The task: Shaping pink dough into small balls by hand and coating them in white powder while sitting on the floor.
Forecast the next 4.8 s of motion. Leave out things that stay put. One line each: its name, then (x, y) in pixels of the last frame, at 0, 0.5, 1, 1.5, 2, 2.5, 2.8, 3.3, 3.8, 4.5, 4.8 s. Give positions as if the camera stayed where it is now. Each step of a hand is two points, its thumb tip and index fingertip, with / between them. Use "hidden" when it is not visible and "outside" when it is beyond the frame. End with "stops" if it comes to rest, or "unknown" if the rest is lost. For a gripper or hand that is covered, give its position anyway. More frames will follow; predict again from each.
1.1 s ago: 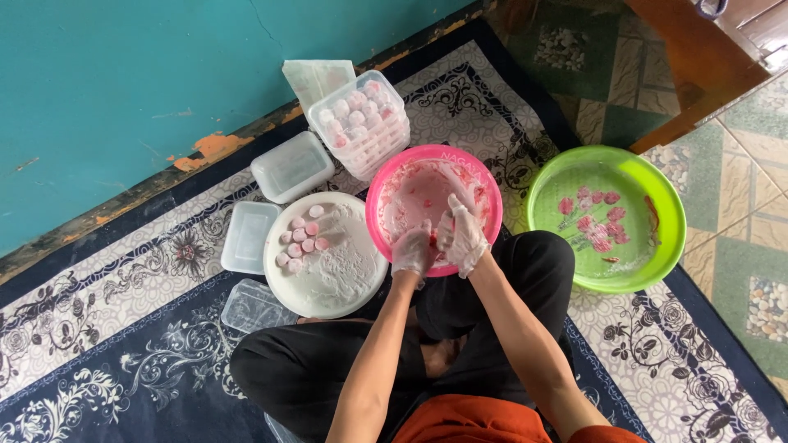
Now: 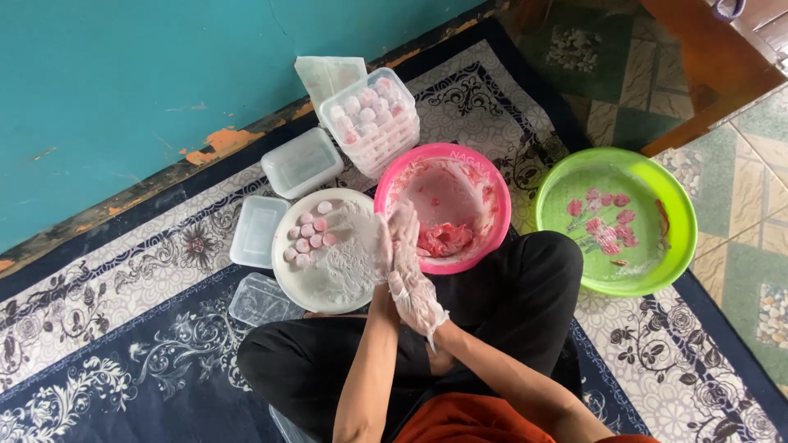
small piece of pink dough: hidden hidden hidden (397, 253) hidden hidden hidden hidden hidden (381, 248) (380, 260)
left hand: (380, 228)/(392, 209) (417, 225)/(418, 205) (415, 263)/(402, 215) (384, 237)/(388, 214) (386, 249)/(394, 225) (373, 251)/(383, 224) (388, 250)/(393, 221) (400, 241)/(374, 214) (399, 241)/(416, 215) (357, 222)/(374, 226) (344, 234)/(364, 247)
right hand: (415, 252)/(413, 264) (410, 221)/(410, 217) (409, 252)/(408, 230) (393, 235)/(391, 206) (384, 240)/(383, 207) (386, 266)/(381, 234) (381, 249)/(378, 215) (390, 269)/(385, 240) (409, 226)/(408, 194) (388, 273)/(379, 258) (415, 256)/(403, 253)

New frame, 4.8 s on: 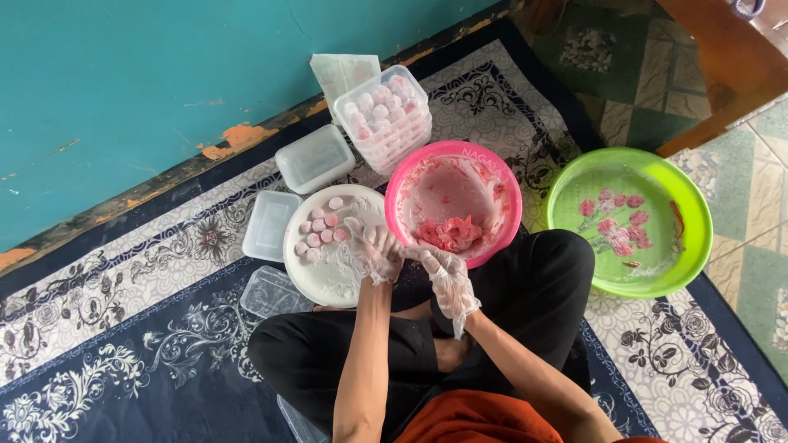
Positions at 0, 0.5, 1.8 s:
small piece of pink dough: (384, 255) (414, 245) hidden
left hand: (349, 229)/(369, 242) (404, 228)/(409, 223) (392, 231)/(402, 223)
right hand: (418, 250)/(406, 247) (416, 249)/(413, 223) (401, 257)/(400, 221)

